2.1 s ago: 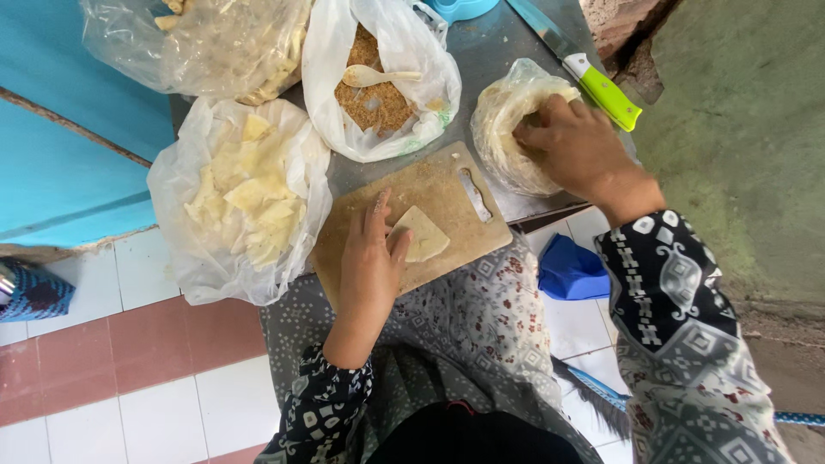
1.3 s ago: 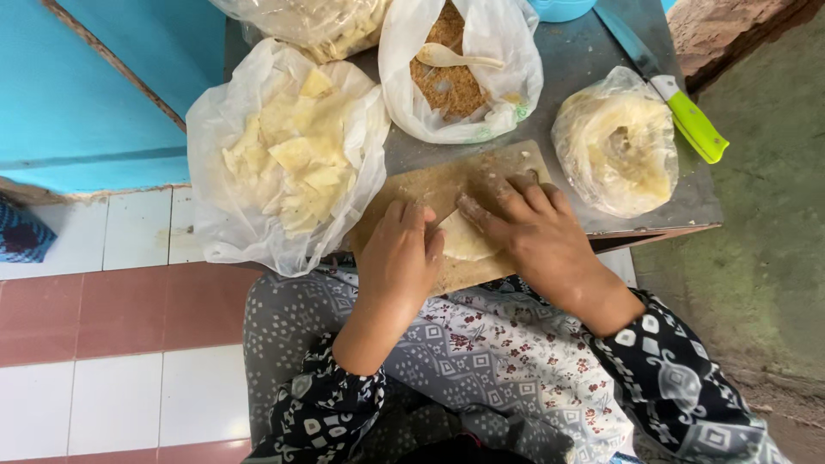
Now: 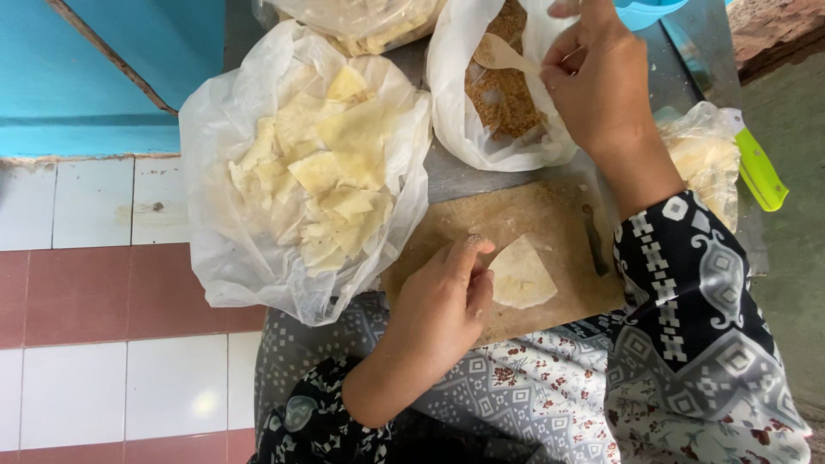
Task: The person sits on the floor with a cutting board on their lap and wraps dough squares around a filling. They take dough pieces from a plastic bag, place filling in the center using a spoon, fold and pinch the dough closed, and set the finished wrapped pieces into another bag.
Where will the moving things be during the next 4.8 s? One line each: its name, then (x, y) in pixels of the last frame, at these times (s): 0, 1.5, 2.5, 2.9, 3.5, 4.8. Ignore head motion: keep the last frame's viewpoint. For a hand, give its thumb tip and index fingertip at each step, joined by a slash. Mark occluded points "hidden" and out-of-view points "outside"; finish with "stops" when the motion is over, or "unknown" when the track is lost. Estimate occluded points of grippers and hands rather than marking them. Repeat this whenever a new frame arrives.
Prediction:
white plastic spoon: (513, 61) (553, 292) (553, 87) (528, 96) stops
left hand: (488, 277)/(482, 247) (488, 283)/(485, 246) (504, 286)/(502, 254) (505, 290)/(499, 285) (505, 283)/(497, 279) (499, 287)/(496, 273)
right hand: (546, 68)/(556, 14) (611, 326)/(675, 297) (627, 90)/(658, 72) (551, 288)/(581, 217) (544, 286)/(569, 216) (520, 289)/(559, 240)

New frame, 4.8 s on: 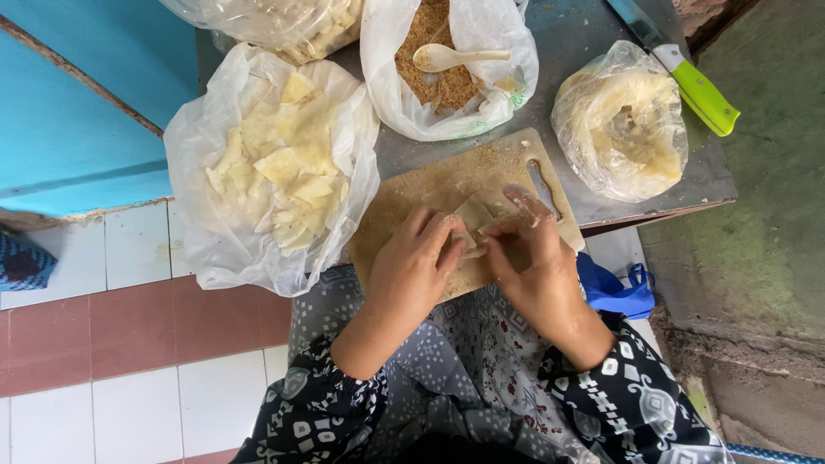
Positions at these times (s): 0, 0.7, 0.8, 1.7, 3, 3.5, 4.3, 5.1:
pale dough wrapper: (474, 224) (476, 221) (472, 219) (470, 224) (463, 227) (458, 228) (455, 213) (463, 180)
left hand: (462, 242)/(455, 228) (461, 267)/(457, 244) (465, 255)/(465, 236) (456, 243)/(447, 229) (452, 246)/(464, 216) (440, 235)/(452, 170) (449, 226)/(455, 152) (275, 326)/(207, 306)
right hand: (488, 244)/(513, 190) (484, 245)/(515, 191) (484, 237)/(519, 187) (479, 252)/(492, 211) (465, 247)/(475, 200) (455, 245)/(466, 201) (467, 229)/(477, 173) (469, 188)/(479, 114)

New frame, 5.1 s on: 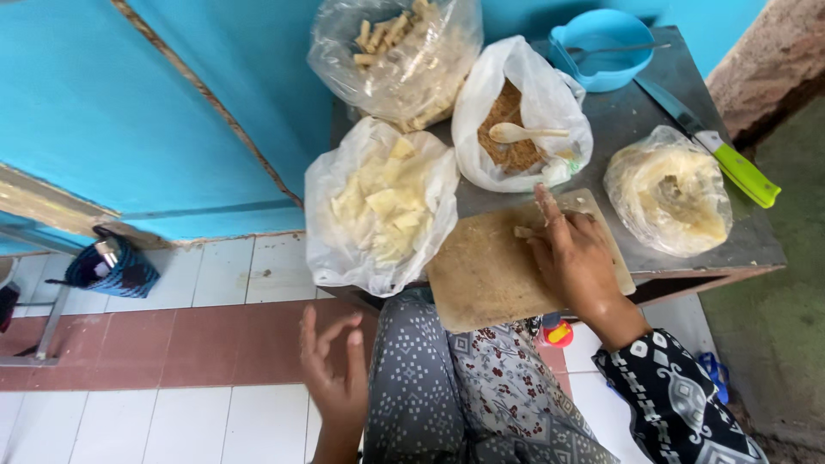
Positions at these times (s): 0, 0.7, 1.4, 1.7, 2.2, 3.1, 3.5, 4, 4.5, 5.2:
white plastic spoon: (522, 133) (522, 133) (522, 133) (522, 133) (522, 133) (522, 133) (522, 133) (522, 133) (522, 133) (518, 151)
pale dough wrapper: hidden hidden (426, 172) (522, 215) (520, 265) (514, 260) (508, 267) stops
left hand: (356, 337)/(310, 310) (259, 370)/(238, 352) (418, 189)/(422, 180) (498, 216)/(508, 208) (504, 258)/(500, 247) (503, 262)/(496, 231) (487, 274)/(476, 260) (490, 278)/(479, 262) (494, 277)/(482, 271) (500, 284)/(492, 275)
right hand: (530, 242)/(544, 181) (383, 23)/(379, 16) (442, 194)/(445, 129) (543, 210)/(567, 153) (694, 220)/(686, 202) (682, 206)/(662, 201) (673, 216)/(650, 212) (559, 277)/(522, 240) (589, 246)/(547, 218) (547, 160)/(539, 135)

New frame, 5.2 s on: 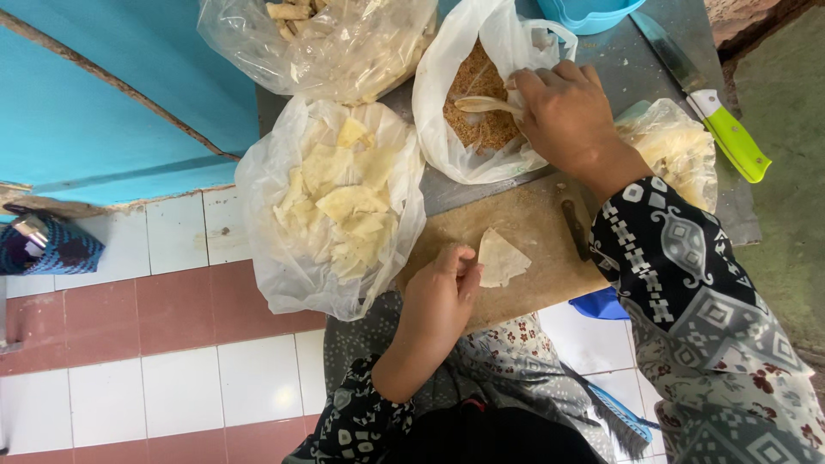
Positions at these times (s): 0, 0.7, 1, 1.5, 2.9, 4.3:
white plastic spoon: (492, 104) (494, 106) (489, 119) (517, 120) (521, 253) (484, 121)
pale dough wrapper: (500, 260) (500, 260) (500, 260) (500, 260) (484, 265) (489, 260)
left hand: (477, 267)/(467, 257) (465, 269)/(460, 264) (461, 269)/(454, 265) (460, 268)/(449, 260) (459, 269)/(457, 257) (479, 278)/(471, 266)
right hand: (526, 112)/(518, 82) (517, 87)/(509, 73) (511, 93)/(509, 82) (553, 96)/(549, 85) (564, 253)/(561, 238) (518, 262)/(522, 252)

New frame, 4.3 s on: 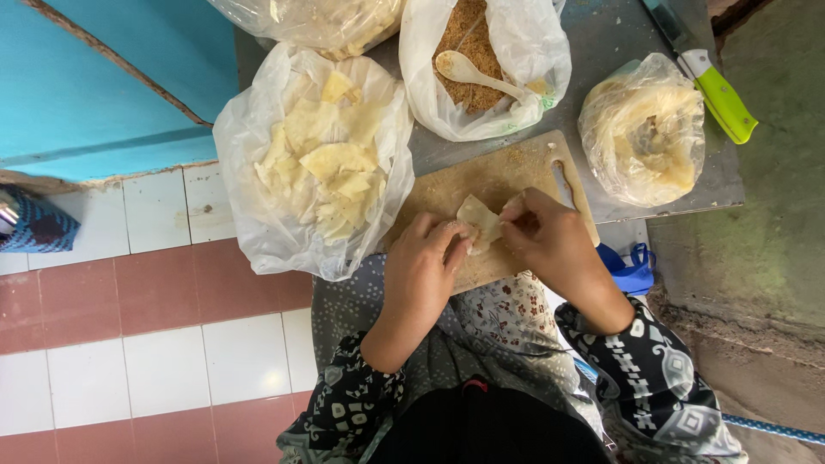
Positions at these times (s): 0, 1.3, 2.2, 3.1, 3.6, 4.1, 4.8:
right hand: (508, 228)/(512, 218) (494, 234)/(510, 211) (501, 234)/(511, 212) (489, 241)/(489, 227) (485, 239)/(492, 229) (476, 239)/(485, 224) (477, 240)/(489, 232)

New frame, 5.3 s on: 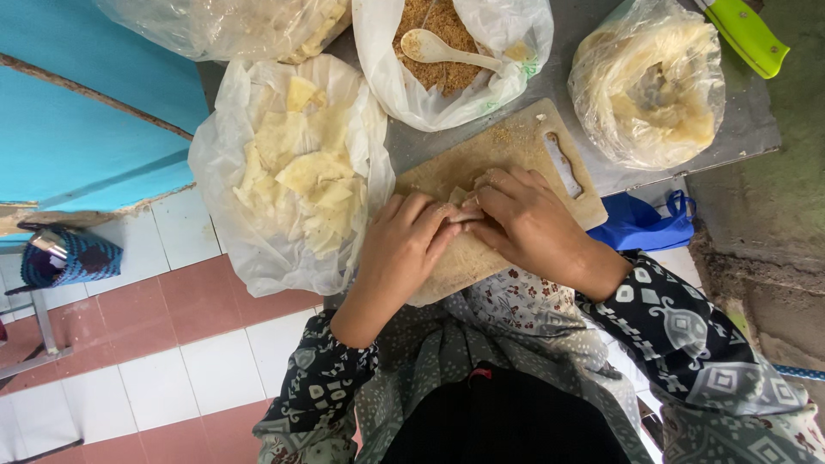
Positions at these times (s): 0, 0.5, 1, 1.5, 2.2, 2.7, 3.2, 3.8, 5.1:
pale dough wrapper: (463, 210) (457, 204) (454, 208) (464, 205) (452, 196) (419, 155) hidden hidden hidden
pale dough wrapper: hidden hidden hidden hidden hidden hidden hidden (304, 108) (311, 171)
left hand: (456, 227)/(449, 216) (455, 207)/(442, 203) (454, 218)/(441, 192) (450, 218)/(439, 201) (425, 196)/(430, 182) (243, 248)/(239, 229) (223, 268)/(213, 249) (314, 167)/(312, 149) (302, 185)/(295, 164)
right hand: (473, 231)/(473, 210) (461, 224)/(456, 194) (470, 221)/(464, 195) (508, 208)/(461, 162) (460, 207)/(445, 155) (432, 156)/(406, 98) outside (320, 93)/(316, 79) (316, 167)/(295, 155)

